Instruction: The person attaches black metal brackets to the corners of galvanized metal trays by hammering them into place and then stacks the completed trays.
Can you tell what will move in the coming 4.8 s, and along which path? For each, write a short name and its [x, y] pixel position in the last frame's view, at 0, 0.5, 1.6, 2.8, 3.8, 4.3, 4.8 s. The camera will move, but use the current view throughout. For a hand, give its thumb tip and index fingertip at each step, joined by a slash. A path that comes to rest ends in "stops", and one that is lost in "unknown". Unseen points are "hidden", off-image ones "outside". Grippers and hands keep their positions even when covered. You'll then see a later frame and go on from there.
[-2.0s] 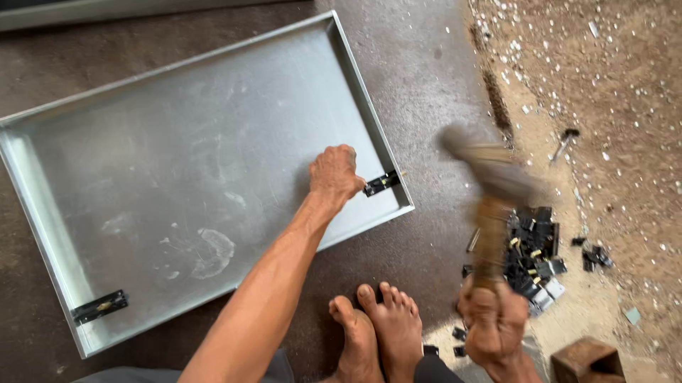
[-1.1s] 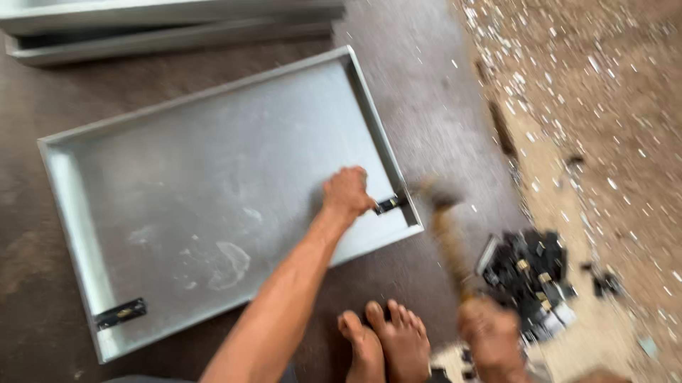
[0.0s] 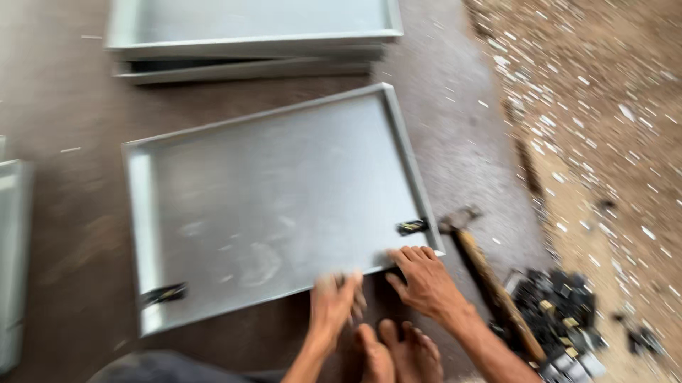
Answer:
ball-peen hammer with wooden handle: [490, 282] hidden hidden [446, 282] [510, 321] stops
galvanized metal tray: [279, 207] [241, 241] outside hidden hidden hidden hidden
galvanized metal tray: [254, 16] [254, 16] [254, 16] [240, 56] [250, 229] stops
black latch bracket with brass pin: hidden hidden hidden hidden [385, 278] [339, 189] [356, 145]
left hand: [360, 273]/[359, 290] [211, 349]/[232, 323] outside [277, 128]/[256, 125] [370, 287]/[371, 279] [321, 217]/[320, 199] [347, 177]/[351, 162]
right hand: [395, 280]/[397, 261] [289, 264]/[289, 248] [230, 178]/[230, 171] [427, 310]/[429, 302] [454, 287]/[450, 286] [519, 210]/[528, 216] [459, 196]/[462, 188]

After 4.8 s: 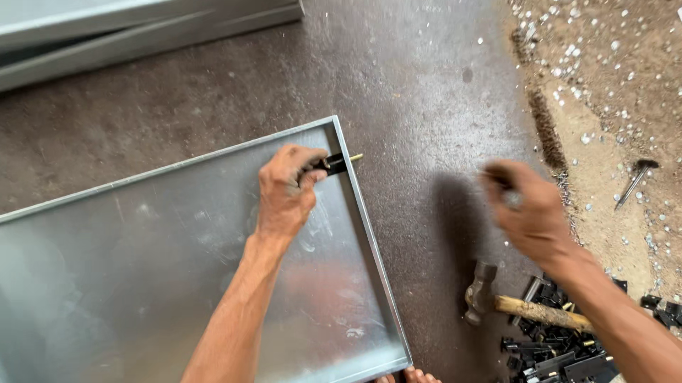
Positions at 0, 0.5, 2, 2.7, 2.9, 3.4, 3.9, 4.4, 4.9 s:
ball-peen hammer with wooden handle: [533, 311] [533, 311] [424, 201] [492, 180] [569, 179] [573, 198] [467, 224] outside [441, 192]
black latch bracket with brass pin: [330, 165] [331, 154] [340, 170] [359, 174] stops
thin steel punch rod: [527, 296] [527, 296] [527, 296] [536, 277] [538, 271] [458, 217] [349, 144] [359, 152] [342, 144]
left hand: [321, 174]/[324, 153] [330, 173]/[322, 160] [340, 171]/[334, 168] [354, 205]/[360, 188] [539, 284]/[523, 272] [517, 293]/[517, 273] [354, 142]/[353, 131] [354, 154]/[357, 138] [348, 141]/[352, 134]
right hand: [484, 183]/[489, 170] [357, 173]/[367, 161] [446, 257]/[454, 270] [505, 236]/[509, 260] [570, 247]/[558, 273] [582, 261]/[564, 286] [489, 274]/[499, 303] [601, 273]/[561, 275] [478, 260]/[491, 286]

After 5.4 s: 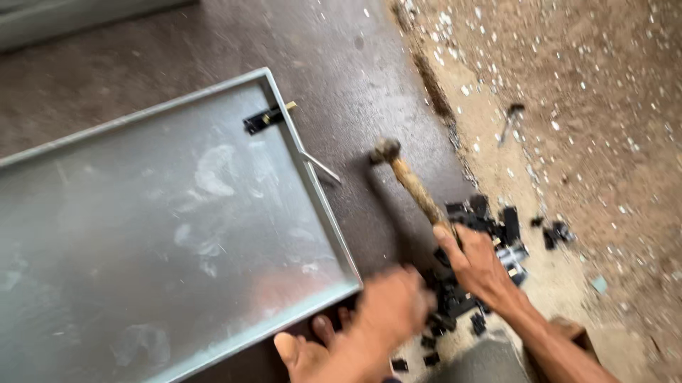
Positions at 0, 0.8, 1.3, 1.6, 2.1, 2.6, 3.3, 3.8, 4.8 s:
ball-peen hammer with wooden handle: [420, 197] [406, 172] [509, 116] [465, 111] [413, 194] [459, 223] [459, 223] [459, 223] [455, 203]
galvanized metal tray: [155, 234] [155, 234] [155, 234] [155, 234] [155, 234] [155, 234] [155, 234] [127, 245] [151, 237]
black latch bracket with brass pin: [265, 119] [265, 119] [265, 119] [265, 119] [265, 119] [271, 106] [272, 116] [247, 96] [269, 95]
thick cylindrical steel punch: hidden [276, 97] [279, 97] [273, 97] [320, 132] [387, 159] stops
left hand: [418, 287]/[409, 279] [276, 106]/[275, 82] [272, 109]/[278, 89] [274, 106]/[269, 85] [303, 133]/[313, 122] [270, 126]/[265, 113] [270, 130]/[263, 118] [253, 324]/[239, 323] [271, 306]/[266, 308]
right hand: [441, 224]/[452, 248] [430, 213]/[443, 239] [431, 164]/[410, 165] [437, 159]/[430, 179] [438, 224]/[447, 230] [454, 136]/[458, 129] [464, 131]/[468, 139] [391, 217]/[387, 207] [461, 225]/[487, 199]

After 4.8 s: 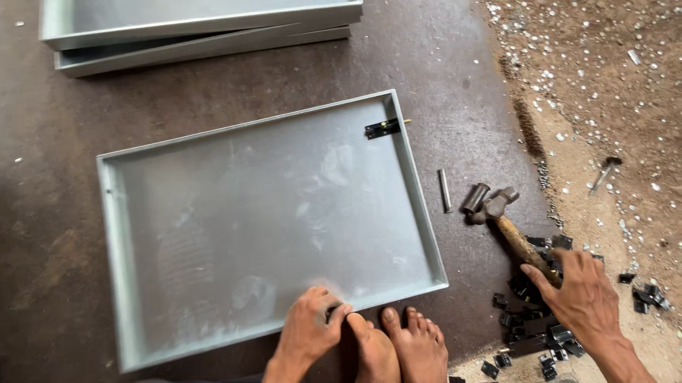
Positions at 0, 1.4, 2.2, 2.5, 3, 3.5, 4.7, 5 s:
ball-peen hammer with wooden handle: [524, 250] [432, 183] [420, 177] [472, 169] [423, 177] [421, 211] [481, 200] [481, 200]
galvanized metal tray: [266, 226] [267, 213] [267, 213] [267, 213] [267, 213] [267, 213] [275, 177] [314, 6]
left hand: [345, 307]/[340, 308] [368, 136]/[343, 118] [367, 137]/[344, 98] [368, 137]/[345, 95] [367, 140]/[344, 103] [370, 141]/[342, 93] [338, 200]/[302, 150] outside
right hand: [529, 273]/[559, 252] [454, 222]/[460, 246] [448, 217]/[453, 242] [472, 211]/[461, 224] [453, 210]/[449, 231] [449, 252]/[451, 257] [409, 251]/[423, 226] [505, 225]/[493, 207]

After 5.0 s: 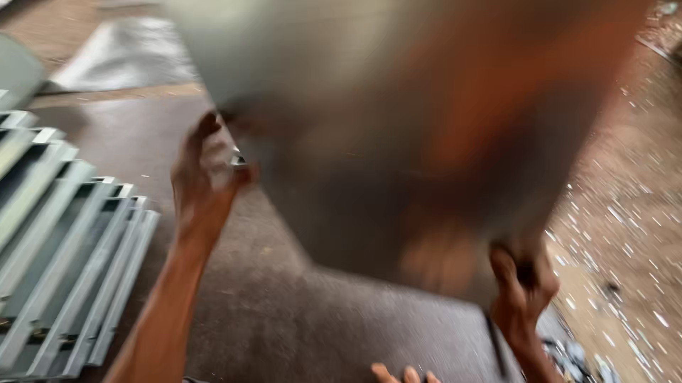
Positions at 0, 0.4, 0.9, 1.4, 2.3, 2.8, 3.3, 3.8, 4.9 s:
galvanized metal tray: [410, 128] [316, 232] [364, 210] stops
black latch bracket with brass pin: hidden [213, 259] hidden hidden [313, 237] stops
black latch bracket with brass pin: hidden hidden [575, 315] [561, 329] [420, 262] [428, 255] [425, 262] [429, 263] [434, 261]
left hand: [255, 155]/[249, 116] [278, 287]/[286, 277] [379, 302]/[366, 296] [469, 311]/[462, 309] [402, 284]/[404, 266] [416, 285]/[412, 269] [405, 282]/[410, 278] [414, 289]/[412, 273] [433, 287]/[422, 277]
right hand: [499, 247]/[495, 244] [370, 287]/[366, 276] [562, 321]/[567, 313] [556, 327]/[562, 321] [462, 323]/[464, 307] [449, 281]/[445, 272] [444, 291]/[440, 284] [439, 282]/[443, 274] [509, 338]/[520, 350]

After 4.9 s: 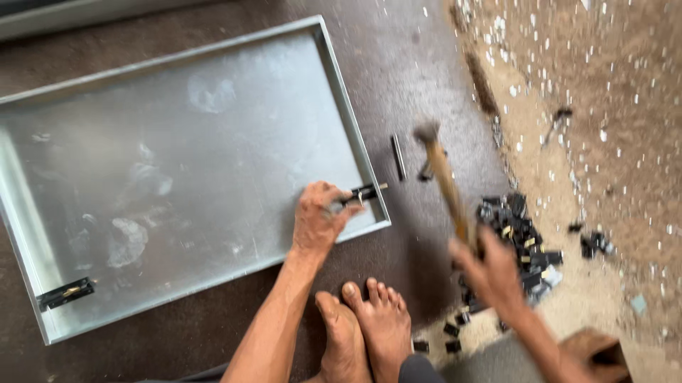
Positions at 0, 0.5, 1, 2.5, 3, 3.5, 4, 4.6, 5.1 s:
ball-peen hammer with wooden handle: [448, 189] [404, 222] [455, 275] [444, 249] [487, 309] [453, 220] [633, 272] [418, 232] [487, 260]
black latch bracket with brass pin: [360, 195] [363, 199] [376, 195] stops
thin steel punch rod: [399, 156] [399, 156] [399, 156] [375, 201] [409, 264] stops
thick cylindrical steel punch: [426, 171] [426, 171] [426, 171] [426, 171] [398, 170] [375, 168] [372, 178] [370, 183] [475, 278]
left hand: [366, 210]/[352, 197] [358, 206]/[353, 202] [367, 195]/[370, 182] [369, 183]/[373, 178] [484, 219]/[477, 206] [370, 177]/[376, 158] [364, 180]/[375, 166] [363, 184]/[372, 169] [369, 206]/[361, 204]
right hand: [456, 246]/[466, 253] [424, 262]/[430, 272] [467, 315]/[461, 310] [465, 293]/[463, 298] [419, 319]/[428, 303] [467, 271]/[469, 285] [476, 268]/[472, 280] [415, 280]/[419, 279] [517, 286]/[521, 278]

